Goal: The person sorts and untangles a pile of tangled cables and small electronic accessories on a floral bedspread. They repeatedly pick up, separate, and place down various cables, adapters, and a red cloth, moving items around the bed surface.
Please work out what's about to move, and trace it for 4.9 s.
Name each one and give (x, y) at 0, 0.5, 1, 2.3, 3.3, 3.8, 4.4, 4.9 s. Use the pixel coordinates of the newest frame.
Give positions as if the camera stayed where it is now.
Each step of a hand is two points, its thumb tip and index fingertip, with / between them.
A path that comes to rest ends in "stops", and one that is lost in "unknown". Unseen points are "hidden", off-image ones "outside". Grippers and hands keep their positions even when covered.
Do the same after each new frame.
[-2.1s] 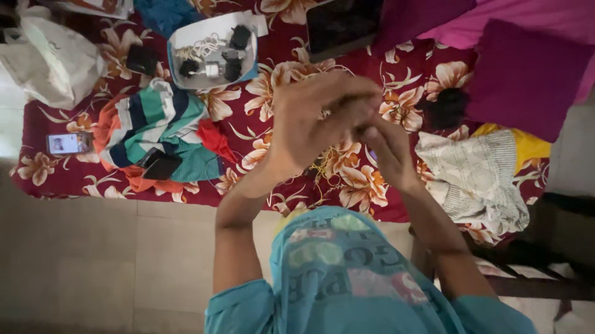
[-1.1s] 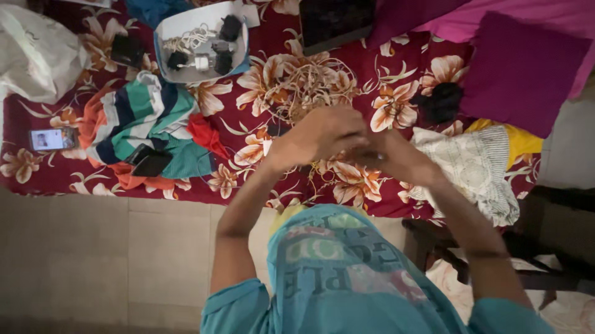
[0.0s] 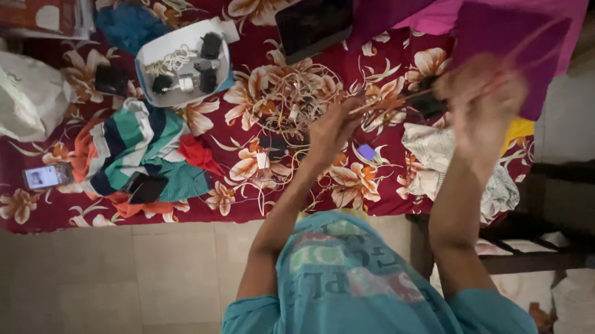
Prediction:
thin red cable: (456, 82) (455, 83) (454, 101) (448, 49) (407, 54) (384, 75) (422, 70) (449, 61)
thin black cable: (372, 109) (375, 114) (363, 118) (296, 85) (315, 103) (328, 103) (340, 121) hidden
left hand: (359, 118)/(360, 101) (367, 126)/(368, 106) (326, 88)/(328, 86) (307, 86)/(317, 82) (290, 113)/(293, 119) (341, 104)/(324, 82) (326, 119)/(321, 114) (134, 145)/(145, 135)
right hand: (487, 87)/(469, 86) (433, 104)/(424, 119) (512, 106)/(510, 108) (468, 47)/(463, 47) (493, 18)/(486, 17) (393, 83)/(380, 86) (490, 27)/(486, 25) (581, 76)/(573, 65)

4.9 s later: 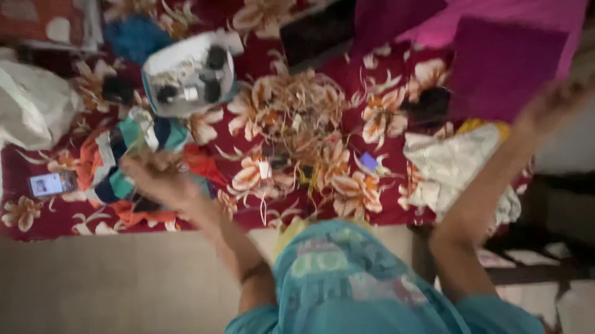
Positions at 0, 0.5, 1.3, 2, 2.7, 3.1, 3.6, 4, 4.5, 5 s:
thin red cable: (451, 78) (482, 68) (459, 84) (431, 151) (480, 86) (485, 92) (468, 150) (513, 125) (389, 160) (335, 128)
thin black cable: hidden hidden (373, 132) (336, 133) (395, 128) (395, 145) (324, 100) (348, 115) (314, 103) (319, 112)
left hand: (142, 154)/(153, 144) (376, 143)/(363, 97) (349, 150)/(355, 144) (274, 72)/(266, 48) (374, 160)/(373, 123) (382, 143)/(384, 132) (301, 79)/(305, 76) (346, 106)/(354, 104) (316, 70)/(322, 79) (327, 74)/(330, 90)
right hand: (583, 92)/(574, 81) (473, 88)/(457, 92) (452, 104)/(446, 111) (448, 147)/(437, 166) (458, 112)/(450, 125) (467, 114)/(456, 120) (477, 159)/(458, 170) (501, 156)/(481, 158) (416, 147)/(413, 138) (336, 135)/(331, 126)

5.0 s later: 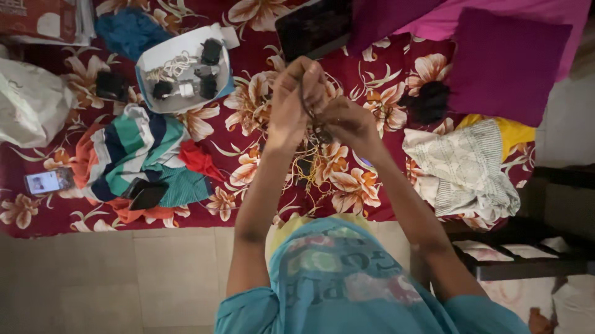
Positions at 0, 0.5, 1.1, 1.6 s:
thin red cable: (325, 121) (391, 102) (440, 108) (370, 128)
thin black cable: (309, 104) (253, 95) hidden hidden
left hand: (314, 65)/(318, 81) (234, 78)/(233, 74) (115, 154)/(107, 157) (323, 136)/(317, 102)
right hand: (328, 128)/(322, 118) (443, 97)/(432, 109) (536, 65)/(529, 72) (399, 122)/(390, 117)

